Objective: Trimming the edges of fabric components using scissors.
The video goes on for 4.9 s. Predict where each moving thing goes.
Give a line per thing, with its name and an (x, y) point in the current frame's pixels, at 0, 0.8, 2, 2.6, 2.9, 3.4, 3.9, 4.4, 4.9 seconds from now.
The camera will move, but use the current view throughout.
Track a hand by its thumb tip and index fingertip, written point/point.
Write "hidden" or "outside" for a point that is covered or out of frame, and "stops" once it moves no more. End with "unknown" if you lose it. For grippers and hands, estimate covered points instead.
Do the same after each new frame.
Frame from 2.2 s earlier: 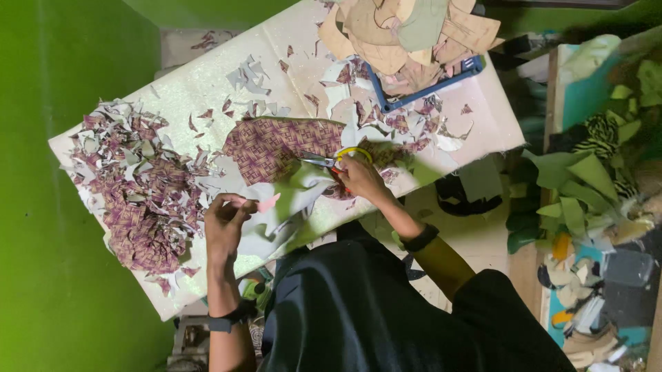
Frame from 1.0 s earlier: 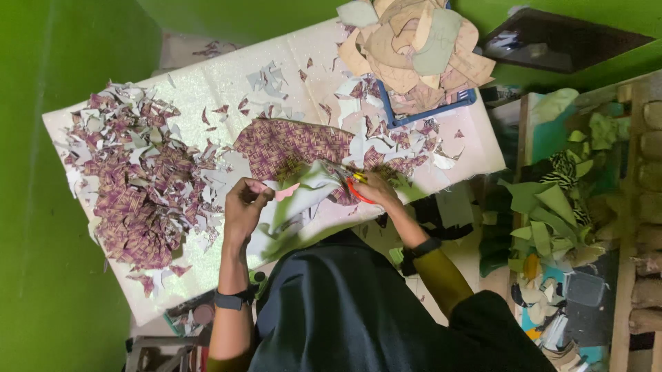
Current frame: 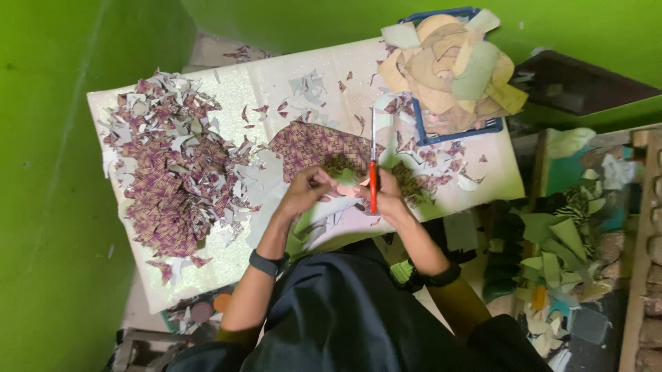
scissors with red and yellow handles: (373, 162) (363, 157) (501, 45) (479, 105) (489, 121) (479, 145) (410, 132) (396, 134) (428, 130)
small pink pattern template: (346, 190) (346, 180) (413, 112) (411, 151) (423, 156) (427, 167) (368, 150) (360, 147) (362, 151)
purple woven-pattern fabric sheet with grey backing: (323, 160) (331, 151) (346, 69) (374, 130) (382, 133) (374, 127) (351, 122) (353, 124) (357, 125)
left hand: (332, 186)/(330, 183) (320, 157)/(325, 152) (306, 99)/(299, 84) (323, 134)/(336, 126) (338, 134)/(354, 134) (345, 134)/(364, 142) (335, 140)/(350, 150) (343, 143)/(346, 162) (347, 145)/(351, 165)
right hand: (355, 189)/(363, 180) (352, 175)/(352, 175) (429, 97)/(456, 83) (430, 141)/(451, 128) (439, 148)/(459, 141) (445, 156)/(465, 153) (385, 149)/(397, 144) (373, 147)/(387, 144) (390, 153)/(405, 146)

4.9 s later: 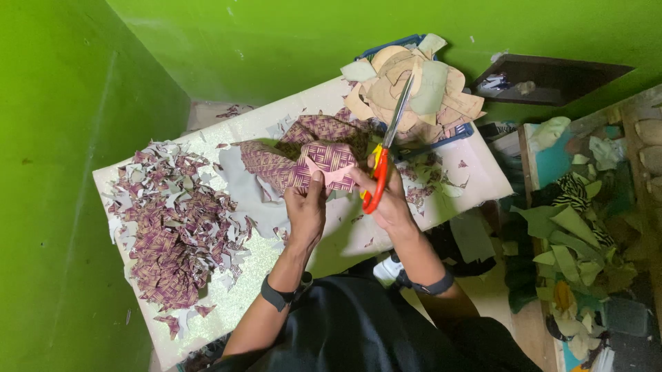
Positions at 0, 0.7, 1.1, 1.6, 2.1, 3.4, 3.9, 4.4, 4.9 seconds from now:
scissors with red and yellow handles: (385, 148) (384, 151) (385, 155) (388, 166) (354, 207) (340, 192) (343, 192) (344, 190) (345, 187)
small pink pattern template: (331, 177) (329, 177) (329, 179) (314, 162) (307, 146) (312, 148) stops
left hand: (317, 174)/(324, 190) (327, 178)/(330, 182) (334, 182)/(329, 193) (321, 165)/(325, 172) (313, 146)/(322, 153) (319, 148)/(327, 160) (319, 149)/(328, 158) stops
right hand: (355, 174)/(369, 165) (347, 175)/(369, 163) (348, 178)/(371, 166) (367, 185)/(375, 180) (356, 222)/(346, 225) (336, 206)/(337, 220) (343, 207)/(337, 220) (344, 204)/(338, 218) (348, 203)/(341, 217)

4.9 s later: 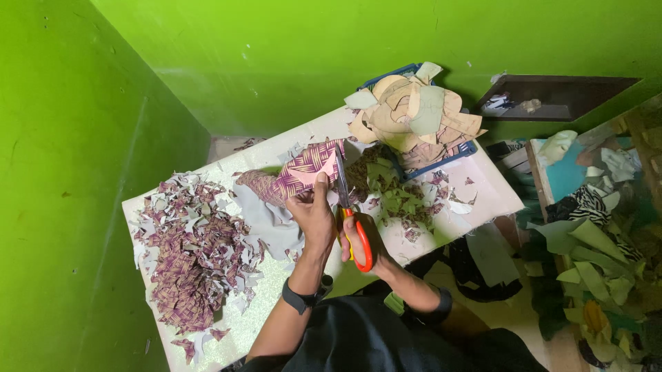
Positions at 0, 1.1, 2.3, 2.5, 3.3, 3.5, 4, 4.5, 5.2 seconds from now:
scissors with red and yellow handles: (346, 208) (373, 218) (379, 234) (379, 233) (378, 236) (377, 236) (377, 234) (373, 230) (369, 228)
small pink pattern template: (316, 175) (311, 178) (314, 200) (309, 198) (316, 204) (320, 205) (321, 205) (330, 207) (340, 205)
purple woven-pattern fabric sheet with grey backing: (302, 174) (292, 170) (305, 181) (302, 180) (303, 183) (304, 183) (300, 184) stops
left hand: (320, 176)/(326, 177) (311, 184)/(301, 196) (314, 210)/(308, 200) (310, 210)/(308, 198) (319, 218)/(313, 210) (322, 219)/(322, 209) (320, 220)/(324, 208) (333, 217)/(321, 216) (345, 212)/(332, 227)
right hand: (350, 222)/(345, 237) (388, 236)/(379, 247) (400, 255)/(403, 251) (387, 250)/(403, 249) (388, 262)/(394, 250) (382, 266)/(393, 247) (384, 264)/(400, 242) (379, 259)/(384, 241) (387, 254)/(382, 251)

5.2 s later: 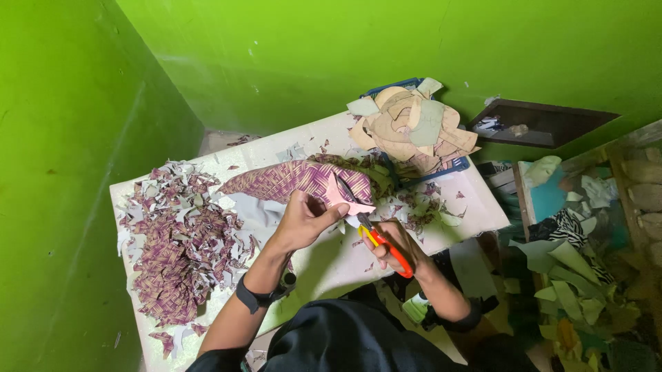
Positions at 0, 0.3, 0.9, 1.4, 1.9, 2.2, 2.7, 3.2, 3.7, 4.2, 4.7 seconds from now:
scissors with red and yellow handles: (368, 226) (364, 226) (373, 228) (390, 234) (426, 246) (437, 252) (433, 253) (423, 252) (423, 248) (416, 249) (410, 245)
small pink pattern template: (342, 200) (344, 201) (354, 204) (374, 212) (398, 232) (389, 243) (389, 250) (370, 257) (363, 253) stops
purple woven-pattern fabric sheet with grey backing: (305, 180) (305, 181) (321, 183) (358, 189) (414, 215) (416, 222) (416, 224) (393, 225) (394, 212) stops
left hand: (347, 208)/(332, 222) (348, 207)/(336, 222) (356, 211)/(341, 224) (376, 218)/(360, 233) (402, 242)/(388, 246) (389, 255)/(381, 249) (391, 259)/(379, 245) (367, 265)/(365, 255) (361, 256)/(367, 244) (360, 262)/(354, 253) (358, 259)/(352, 252)
right hand: (385, 252)/(378, 250) (380, 247)/(371, 252) (395, 252)/(368, 257) (403, 258)/(390, 263) (447, 272)/(431, 279) (461, 279)/(442, 276) (468, 277)/(431, 269) (466, 269)/(427, 270) (458, 268)/(434, 255) (456, 264)/(418, 263) (430, 268)/(426, 256)

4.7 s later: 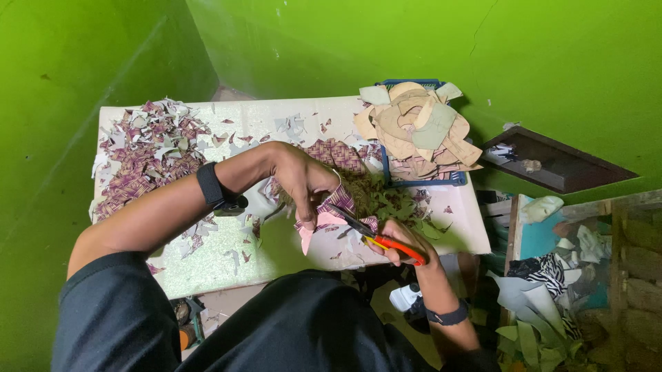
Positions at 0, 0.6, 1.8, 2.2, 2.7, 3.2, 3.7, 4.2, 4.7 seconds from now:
scissors with red and yellow handles: (372, 235) (366, 230) (420, 179) (420, 184) (410, 184) (415, 182) (411, 186) (414, 199) (362, 231)
small pink pattern template: (314, 225) (317, 223) (357, 164) (368, 175) (357, 188) (354, 187) (355, 186) (345, 164) (340, 160)
purple woven-pattern fabric sheet with grey backing: (339, 174) (340, 175) (401, 198) stops
left hand: (308, 230)/(306, 223) (312, 228)/(310, 218) (362, 172)/(347, 129) (354, 182)/(345, 147) (352, 195)/(356, 185) (354, 191)/(351, 187) (353, 193)/(357, 183) (347, 181)/(343, 168) (345, 175)/(336, 157)
right hand: (385, 261)/(386, 250) (381, 256)/(370, 246) (371, 187)/(388, 185) (372, 184)/(395, 181) (366, 186)/(386, 182) (369, 187)/(388, 186) (367, 190)/(389, 186) (375, 198)/(390, 199) (352, 245)/(352, 233)

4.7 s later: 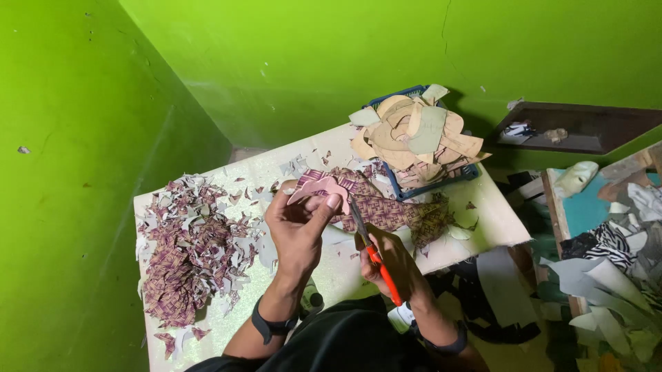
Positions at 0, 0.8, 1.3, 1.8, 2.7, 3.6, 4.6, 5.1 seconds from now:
scissors with red and yellow handles: (369, 246) (361, 242) (361, 242) (358, 240) (365, 236) (379, 222) (370, 236) (370, 241)
small pink pattern template: (324, 187) (319, 190) (321, 190) (320, 190) (321, 189) (336, 198) (337, 205) (342, 210)
left hand: (332, 199)/(320, 186) (331, 201)/(323, 188) (331, 202)/(323, 193) (332, 202)/(322, 190) (330, 202)/(321, 191) (340, 211)/(335, 203) (335, 206)/(329, 206) (341, 214)/(335, 217)
right hand: (361, 261)/(364, 251) (352, 266)/(355, 245) (362, 276)/(350, 251) (360, 273)/(348, 251) (369, 270)/(360, 248) (366, 246)/(370, 245) (371, 269)/(366, 254) (369, 268)/(367, 257)

